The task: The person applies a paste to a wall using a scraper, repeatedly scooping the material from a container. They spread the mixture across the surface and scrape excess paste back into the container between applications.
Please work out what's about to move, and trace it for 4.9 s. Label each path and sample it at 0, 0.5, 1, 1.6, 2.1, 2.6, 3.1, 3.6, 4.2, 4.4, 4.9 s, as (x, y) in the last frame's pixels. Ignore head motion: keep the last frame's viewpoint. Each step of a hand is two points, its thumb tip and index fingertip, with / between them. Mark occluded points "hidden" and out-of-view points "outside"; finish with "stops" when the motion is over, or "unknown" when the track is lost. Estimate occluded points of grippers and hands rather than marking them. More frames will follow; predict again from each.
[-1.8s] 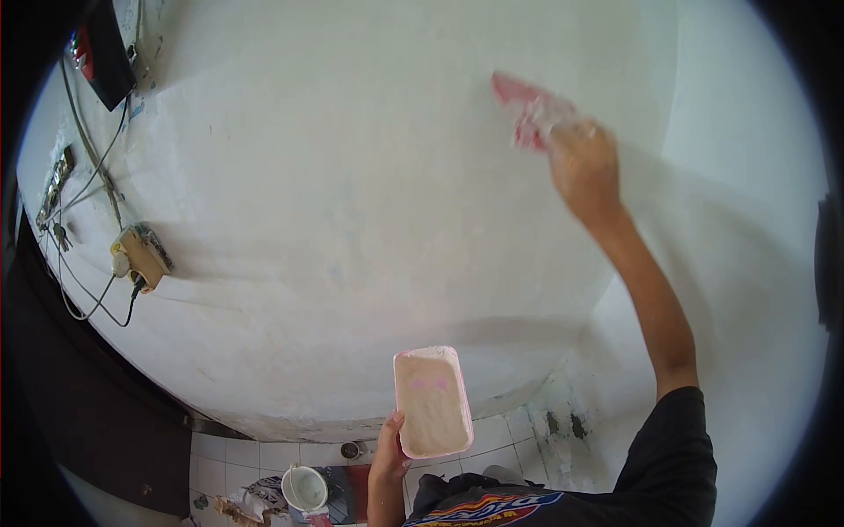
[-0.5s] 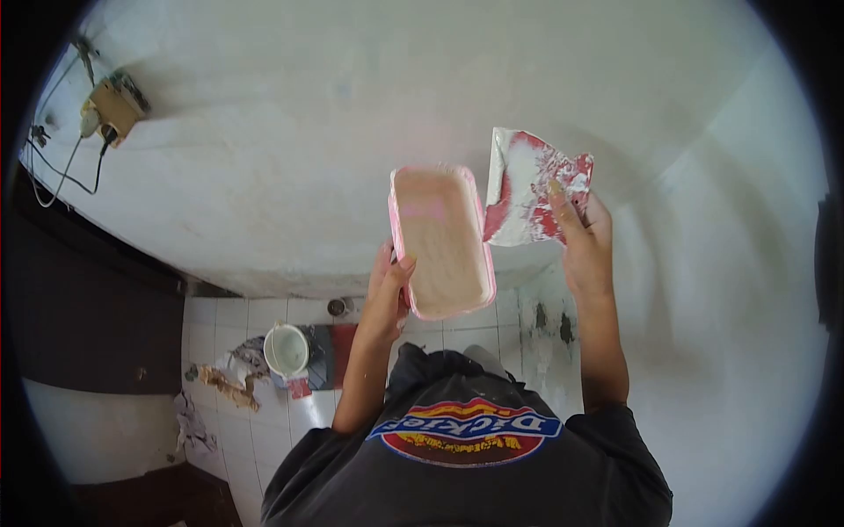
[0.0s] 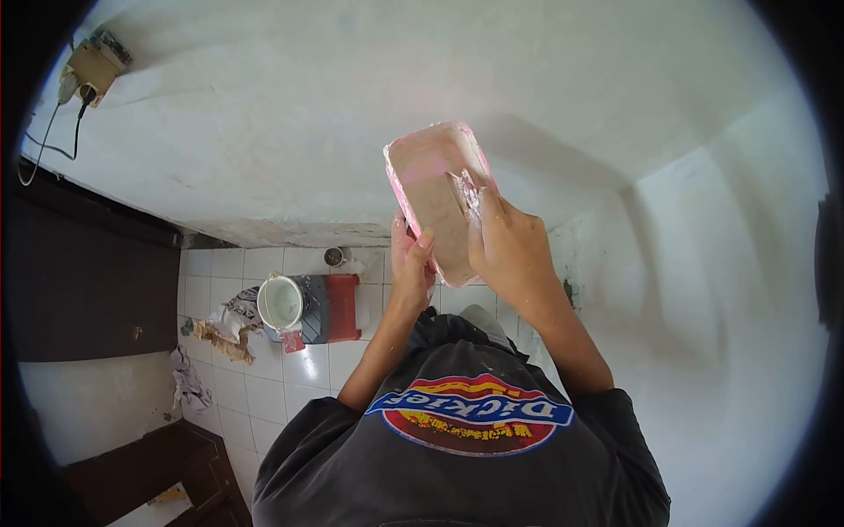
pink plastic paste container: (439, 204) (440, 212) (438, 214) (430, 210) (443, 216) (445, 224) (443, 224) (440, 224) (433, 220) stops
red plastic scraper: (467, 195) (465, 198) (457, 201) (459, 205) (463, 189) (450, 207) (445, 198) (441, 196) (453, 187) (431, 207) (429, 207)
left hand: (429, 230)/(414, 195) (445, 237)/(419, 210) (441, 238)/(422, 217) (458, 244)/(409, 218) (441, 250)/(424, 216) (437, 249)/(431, 223) (432, 253)/(430, 221) (428, 248)/(423, 221) (420, 248)/(413, 218) stops
right hand: (477, 221)/(477, 192) (479, 210)/(481, 200) (460, 214)/(469, 203) (469, 213)/(469, 205) (477, 203)/(484, 192) (461, 210)/(467, 203) (460, 209)/(466, 202) (457, 208)/(462, 199) (460, 205)/(464, 192) (446, 225)/(447, 207) (444, 220)/(446, 207)

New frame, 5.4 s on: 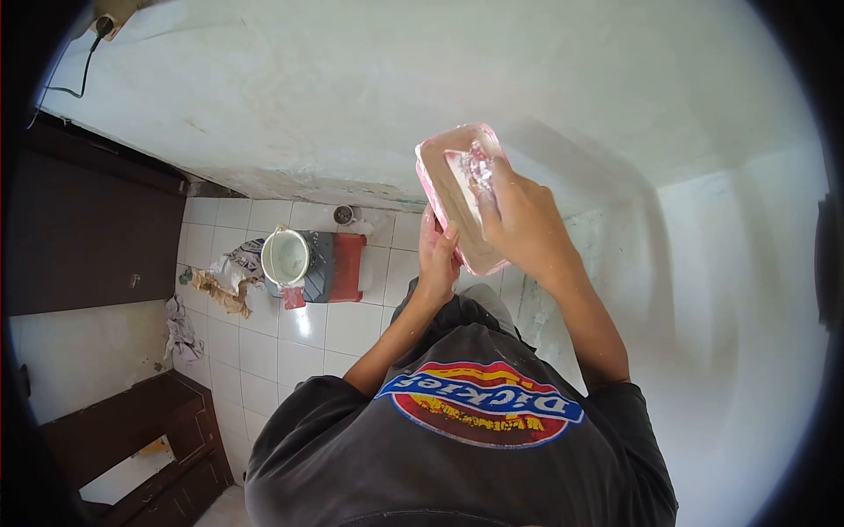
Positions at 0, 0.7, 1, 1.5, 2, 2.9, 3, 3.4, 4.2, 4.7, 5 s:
pink plastic paste container: (466, 199) (471, 196) (474, 196) (479, 201) (488, 205) (483, 201) stops
red plastic scraper: (472, 177) (488, 168) (491, 172) (498, 187) (488, 189) (498, 175) (500, 171) (489, 183) (493, 182) (484, 185) (478, 188)
left hand: (452, 223)/(446, 191) (456, 220)/(453, 193) (460, 220)/(453, 191) (467, 225)/(455, 194) (473, 226)/(473, 199) (466, 221)/(465, 194) (469, 223)/(469, 195) (468, 224)/(468, 198) (466, 223)/(464, 195) stops
right hand: (489, 195)/(489, 172) (499, 188)/(504, 170) (505, 195)/(509, 178) (506, 219)/(514, 195) (495, 212)/(496, 173) (513, 201)/(517, 177) (513, 203)/(516, 179) (494, 213)/(508, 189) (505, 209)/(512, 180) (499, 212)/(505, 180) (488, 210)/(495, 191)

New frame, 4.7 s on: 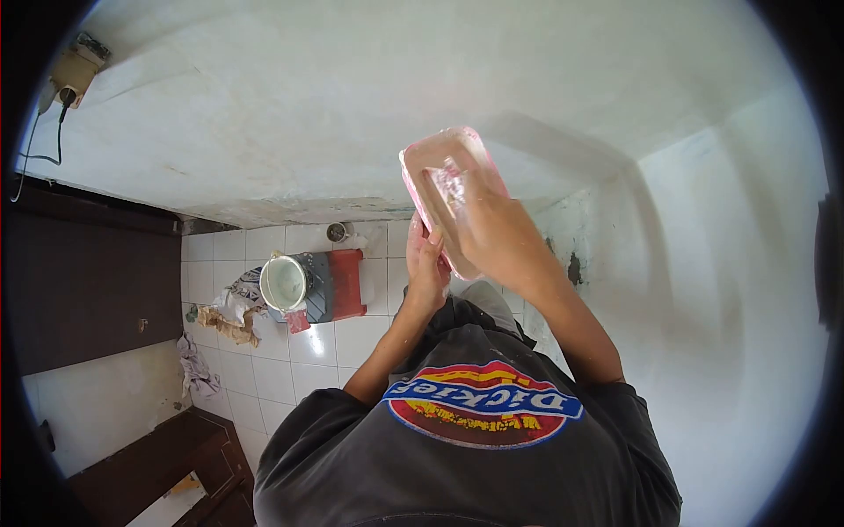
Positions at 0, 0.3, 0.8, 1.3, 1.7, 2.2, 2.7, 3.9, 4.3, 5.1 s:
pink plastic paste container: (454, 202) (452, 199) (455, 205) (456, 201) (464, 202) (459, 202) (490, 197) (501, 205) (515, 221) (513, 210)
red plastic scraper: (448, 187) (444, 190) (451, 194) (448, 187) (495, 186) (573, 186) hidden (620, 123) (556, 230) (596, 208)
left hand: (436, 224)/(435, 197) (439, 225)/(436, 195) (439, 228)/(436, 202) (438, 227)/(439, 201) (441, 221)/(434, 194) (424, 218)/(436, 196) (454, 220)/(466, 195) (463, 224)/(479, 202) (482, 218)/(497, 216) (494, 220)/(470, 189)
right hand: (467, 211)/(469, 178) (458, 211)/(462, 190) (466, 212)/(465, 175) (464, 204)/(464, 174) (510, 181)/(521, 180) (589, 191)/(583, 176) unknown

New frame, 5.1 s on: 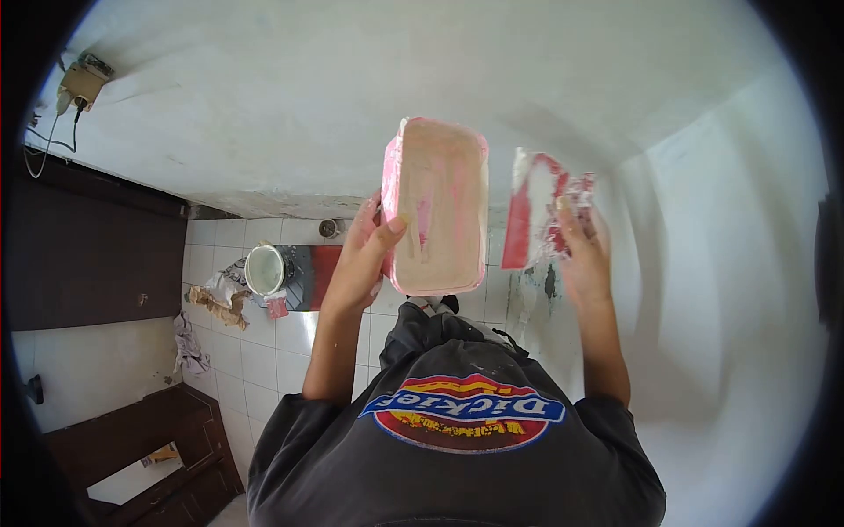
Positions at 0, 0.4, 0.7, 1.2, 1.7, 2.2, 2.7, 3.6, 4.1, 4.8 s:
pink plastic paste container: (437, 207) (435, 206) (445, 218) (437, 213) (437, 212) (417, 209) (311, 218) (288, 196) (285, 200) (271, 210)
red plastic scraper: (543, 209) (533, 219) (543, 171) (510, 197) (464, 266) (467, 257) (486, 229) hidden hidden hidden
left hand: (401, 214)/(400, 185) (394, 214)/(398, 191) (432, 221)/(408, 191) (435, 208)/(403, 176) (433, 203)/(403, 190) (391, 211)/(388, 199) (260, 242)/(294, 207) (239, 203)/(276, 184) (239, 208)/(277, 183) (232, 220)/(263, 194)
right hand: (564, 206)/(560, 191) (547, 212)/(542, 202) (553, 161)/(572, 137) (520, 175)/(528, 159) (464, 239)/(468, 223) (480, 234)/(478, 226) (500, 225)/(501, 206) unknown

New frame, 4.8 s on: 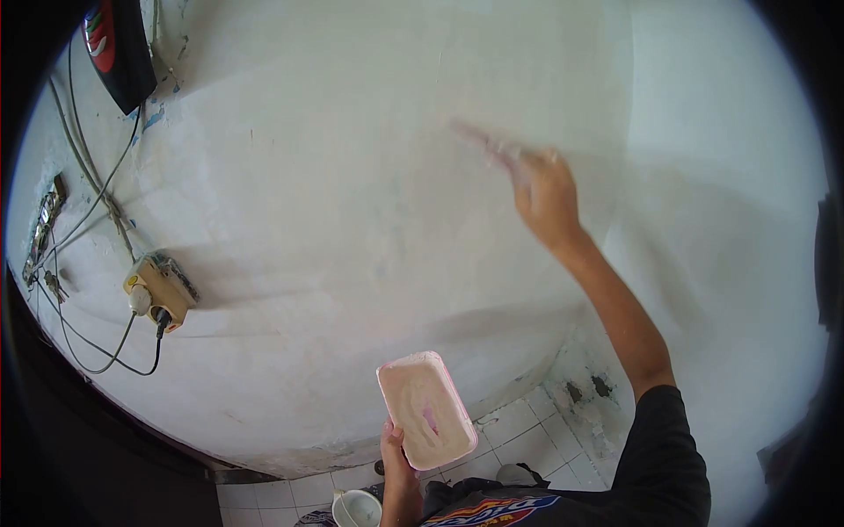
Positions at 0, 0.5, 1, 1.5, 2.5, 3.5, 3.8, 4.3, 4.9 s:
pink plastic paste container: (426, 410) (421, 414) (421, 415) (418, 420) (406, 438) (347, 454) (343, 455) (355, 429) (456, 405)
red plastic scraper: (491, 146) (439, 174) (424, 191) (391, 213) (376, 252) (320, 270) (398, 332) (512, 324) (537, 240)
left hand: (398, 427)/(404, 407) (393, 432)/(397, 413) (394, 434)/(396, 417) (391, 437)/(392, 419) (383, 458)/(382, 437) (318, 466)/(331, 446) (314, 465)/(329, 447) (323, 432)/(349, 424) (433, 418)/(444, 404)
right hand: (518, 169)/(503, 150) (468, 188)/(447, 172) (456, 209)/(437, 186) (419, 229)/(400, 213) (399, 270)/(382, 254) (342, 292)/(322, 272) (409, 342)/(405, 328) (522, 333)/(522, 320) (540, 264)/(539, 243)

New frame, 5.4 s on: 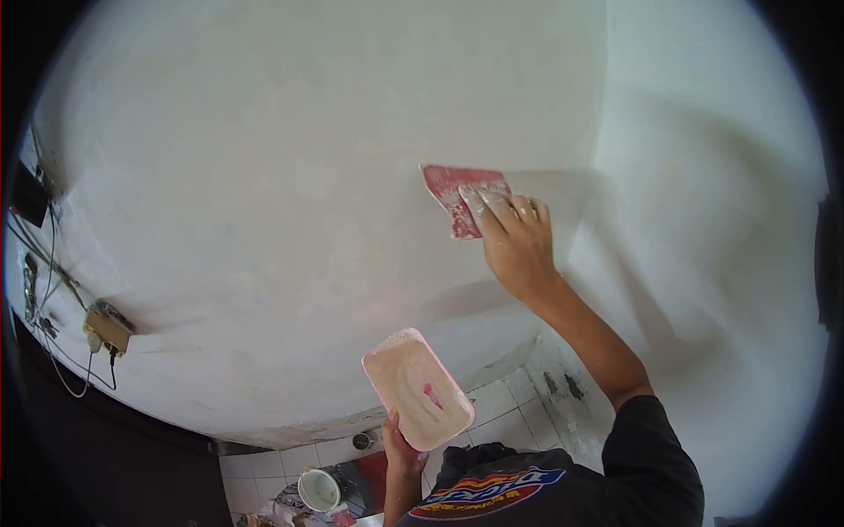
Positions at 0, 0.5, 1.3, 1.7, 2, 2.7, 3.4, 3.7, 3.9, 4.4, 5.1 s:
pink plastic paste container: (418, 390) (407, 395) (399, 395) (405, 394) (399, 394) (409, 384) (413, 379) (413, 377) (413, 378) (429, 363) (421, 367)
red plastic scraper: (466, 196) (444, 205) (426, 41) outside (393, 56) outside (440, 133) (435, 39) (427, 178) (473, 292) (512, 332)
left hand: (388, 408)/(408, 389) (378, 417)/(397, 397) (377, 419)/(388, 394) (380, 416)/(390, 392) (373, 418)/(384, 393) (384, 410)/(399, 387) (380, 400)/(395, 381) (385, 398)/(395, 376) (383, 403)/(399, 382) (403, 377)/(405, 361) (400, 374)/(397, 359)
right hand: (492, 213)/(479, 188) (468, 227)/(448, 198) (453, 75)/(432, 48) (439, 7)/outside (454, 75)/(416, 58) outside (472, 156)/(447, 139) (472, 71)/(449, 44) (452, 202)/(431, 179) (489, 300)/(480, 299) (529, 326)/(530, 309)

